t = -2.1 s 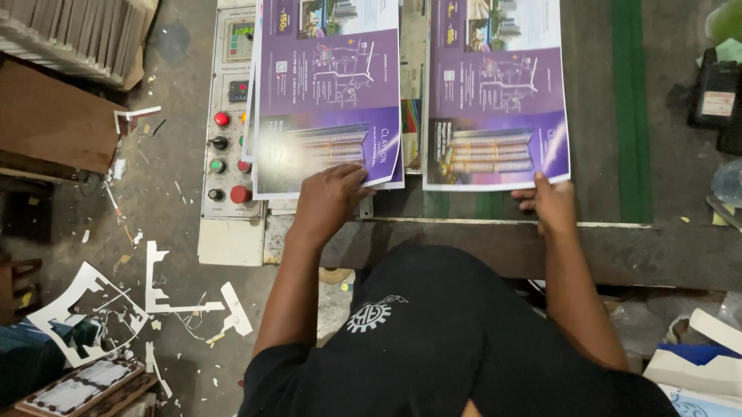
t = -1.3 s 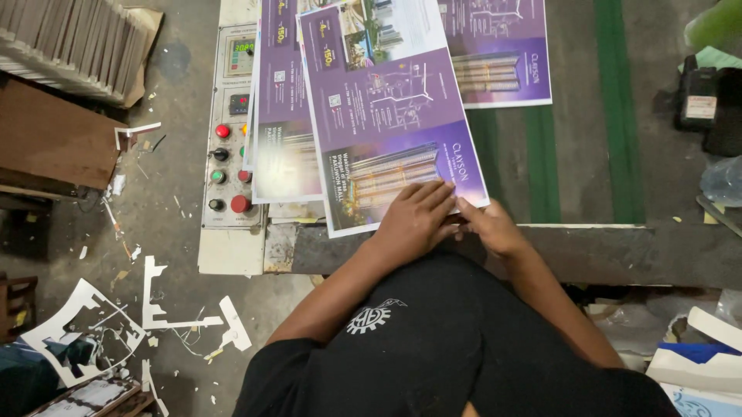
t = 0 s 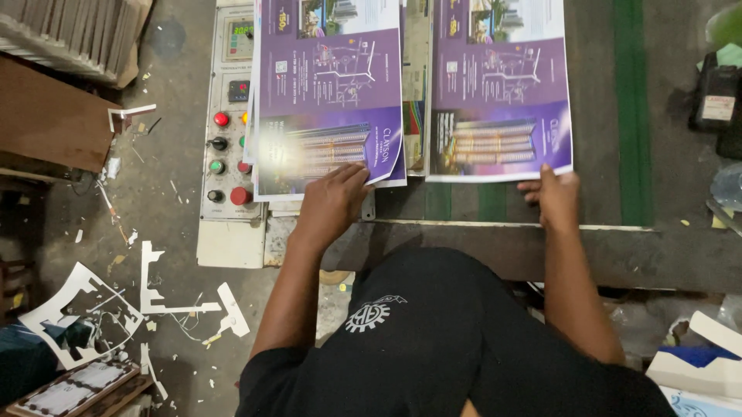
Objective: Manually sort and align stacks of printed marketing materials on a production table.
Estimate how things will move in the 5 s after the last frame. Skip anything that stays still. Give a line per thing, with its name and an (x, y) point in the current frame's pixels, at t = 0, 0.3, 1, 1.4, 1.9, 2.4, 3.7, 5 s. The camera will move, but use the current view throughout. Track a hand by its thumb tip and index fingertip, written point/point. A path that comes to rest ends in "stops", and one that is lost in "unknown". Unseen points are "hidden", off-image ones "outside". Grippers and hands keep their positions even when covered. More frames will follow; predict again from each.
purple brochure sheet: (500, 67) (509, 35) (509, 35) (509, 35) hidden hidden hidden hidden
purple brochure sheet: (330, 75) (319, 65) (409, 100) (506, 110) (512, 117) (507, 42) outside hidden
purple brochure sheet: hidden (388, 151) (388, 151) (388, 151) (337, 80) (340, 77) (418, 33) outside
left hand: (369, 189)/(367, 173) (347, 174)/(347, 161) (427, 200)/(421, 179) (385, 189)/(366, 153) (373, 171)/(375, 162) (377, 177)/(380, 164) (454, 176)/(451, 145) (344, 170)/(339, 159)
right hand: (545, 165)/(536, 167) (544, 146)/(539, 143) (492, 182)/(486, 179) (568, 197)/(562, 198) (557, 211)/(550, 211) (548, 136)/(542, 136) (479, 156)/(467, 156) (506, 125)/(511, 111)

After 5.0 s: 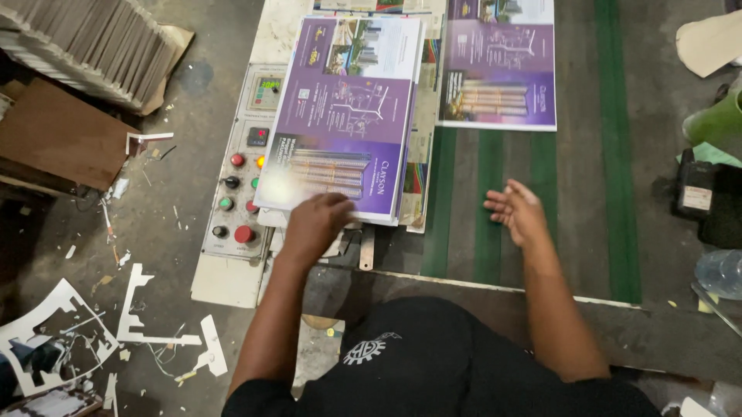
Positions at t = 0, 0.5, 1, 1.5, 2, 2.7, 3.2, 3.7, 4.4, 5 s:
purple brochure sheet: (345, 112) (358, 111) (377, 120) (494, 101) (518, 32) outside outside hidden hidden hidden
purple brochure sheet: hidden hidden hidden (376, 144) (396, 103) (403, 29) (480, 93) (516, 47) outside outside
purple brochure sheet: hidden hidden hidden hidden hidden (431, 163) (367, 115) (391, 95) (429, 59) (547, 84)
left hand: (355, 218)/(352, 207) (346, 198)/(352, 189) (347, 178)/(347, 179) (433, 229)/(432, 212) (371, 221)/(381, 207) (369, 166)/(370, 149) (451, 218)/(447, 195) (369, 212)/(375, 199) (408, 179)/(414, 172) (410, 229)/(398, 191)
right hand: (506, 191)/(511, 178) (482, 222)/(475, 212) (462, 224)/(451, 210) (530, 197)/(521, 192) (548, 114)/(539, 115) (514, 129)/(506, 122) (542, 179)/(536, 173) (540, 120)/(536, 117) (483, 175)/(475, 165) (564, 184)/(555, 181)

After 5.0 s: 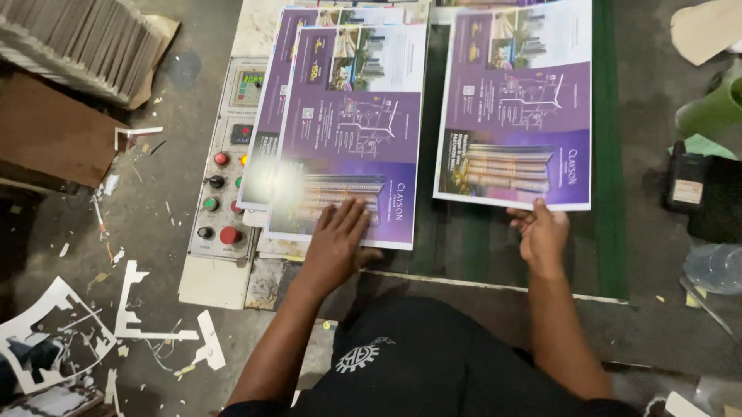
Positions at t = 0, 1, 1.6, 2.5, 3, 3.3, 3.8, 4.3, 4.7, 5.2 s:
purple brochure sheet: (517, 102) (488, 28) (488, 28) (488, 28) hidden hidden hidden hidden hidden hidden
purple brochure sheet: (350, 130) (378, 128) (539, 150) (530, 11) (530, 11) (530, 11) hidden hidden hidden hidden
purple brochure sheet: (269, 104) (269, 104) (269, 104) (339, 84) (451, 115) (501, 146) (501, 123) (503, 84) stops
purple brochure sheet: hidden hidden hidden (332, 98) (332, 98) (332, 98) (340, 118) (360, 127) (454, 155) (510, 168)
purple brochure sheet: hidden hidden hidden hidden hidden hidden hidden (279, 127) (279, 127) (349, 124)
left hand: (379, 249)/(367, 210) (414, 233)/(416, 215) (375, 223)/(363, 186) (332, 164)/(325, 166) (423, 236)/(423, 218) (354, 215)/(338, 181) (348, 224)/(346, 209) (373, 227)/(376, 219) (400, 237)/(401, 230) (342, 204)/(340, 198)
right hand: (539, 197)/(530, 193) (435, 238)/(426, 228) (567, 237)/(562, 233) (502, 194)/(499, 184) (488, 216)/(482, 211) (545, 244)/(543, 237) (544, 207)/(541, 203) (478, 239)/(477, 223) (503, 243)/(499, 238) (535, 260)/(532, 255)

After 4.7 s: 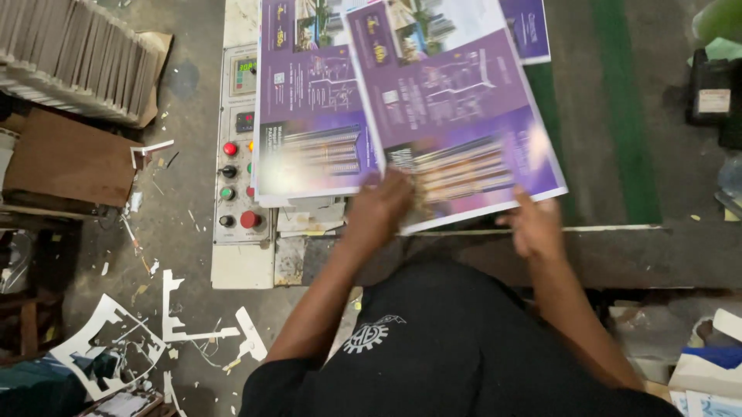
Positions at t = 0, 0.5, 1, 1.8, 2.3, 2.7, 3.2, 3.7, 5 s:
purple brochure sheet: (446, 102) (513, 107) (496, 59) (496, 59) (496, 59) hidden hidden hidden hidden
purple brochure sheet: (307, 93) (329, 90) (327, 89) (468, 88) (503, 127) (492, 84) (438, 41) (438, 41) hidden
purple brochure sheet: hidden hidden (384, 155) (384, 155) (324, 104) (322, 100) (348, 130) (486, 136) (509, 81)
purple brochure sheet: hidden hidden hidden hidden hidden hidden (231, 155) (231, 155) (343, 147)
left hand: (409, 198)/(409, 191) (345, 177)/(343, 172) (334, 190)/(336, 175) (380, 197)/(367, 170) (350, 190)/(349, 181) (351, 200)/(353, 183) (426, 215)/(431, 195) (399, 216)/(382, 179) (383, 213)/(396, 200)
right hand: (517, 186)/(513, 182) (557, 197)/(553, 193) (535, 154)/(530, 153) (539, 182)/(533, 182) (552, 220)/(544, 218) (540, 171)/(534, 169) (466, 225)/(457, 202) (572, 224)/(569, 222) (490, 212)/(491, 197)

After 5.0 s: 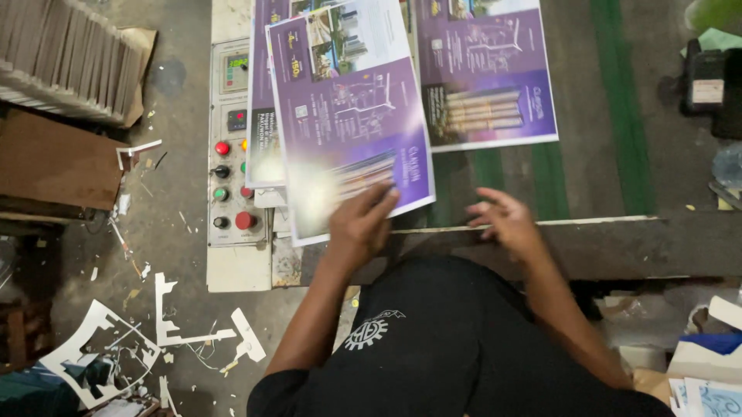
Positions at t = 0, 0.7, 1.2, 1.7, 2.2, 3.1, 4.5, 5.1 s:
purple brochure sheet: (350, 116) (489, 128) (511, 131) (519, 59) (519, 59) hidden hidden hidden
purple brochure sheet: (263, 104) (263, 104) (319, 73) (318, 67) (344, 75) (502, 127) (496, 2) hidden
purple brochure sheet: hidden hidden hidden hidden (263, 94) (263, 94) (444, 113) (501, 106)
left hand: (383, 204)/(395, 190) (360, 184)/(346, 145) (351, 174)/(343, 151) (346, 175)/(334, 152) (383, 159)/(379, 156) (343, 158)/(339, 148) (377, 165)/(377, 148) (369, 153)/(353, 144)
right hand: (488, 202)/(488, 187) (554, 208)/(552, 203) (544, 213)/(537, 210) (534, 171)/(534, 159) (466, 189)/(459, 174) (568, 213)/(562, 208) (524, 202)/(520, 197) (558, 191)/(555, 188)

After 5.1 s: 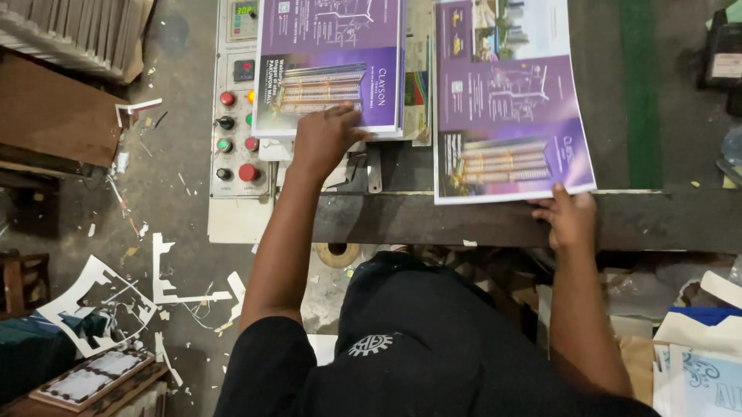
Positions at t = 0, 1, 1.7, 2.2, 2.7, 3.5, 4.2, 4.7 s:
purple brochure sheet: (508, 93) (481, 33) hidden hidden hidden hidden hidden hidden
purple brochure sheet: (329, 35) (357, 96) (501, 132) (497, 61) (503, 38) hidden hidden hidden
purple brochure sheet: hidden (267, 30) (267, 30) (323, 56) (385, 97) (515, 135) (492, 52) (492, 52)
purple brochure sheet: hidden hidden hidden hidden (273, 64) (320, 49) (304, 43) (403, 94)
left hand: (369, 135)/(353, 125) (396, 182)/(398, 167) (355, 129)/(346, 118) (336, 118)/(331, 124) (445, 197)/(447, 177) (355, 137)/(344, 127) (330, 111)/(331, 107) (453, 202)/(449, 180)
right hand: (557, 183)/(553, 181) (477, 199)/(475, 195) (568, 233)/(566, 227) (553, 150)/(547, 146) (465, 196)/(455, 183) (558, 225)/(552, 222) (531, 175)/(535, 166) (486, 182)/(477, 180)

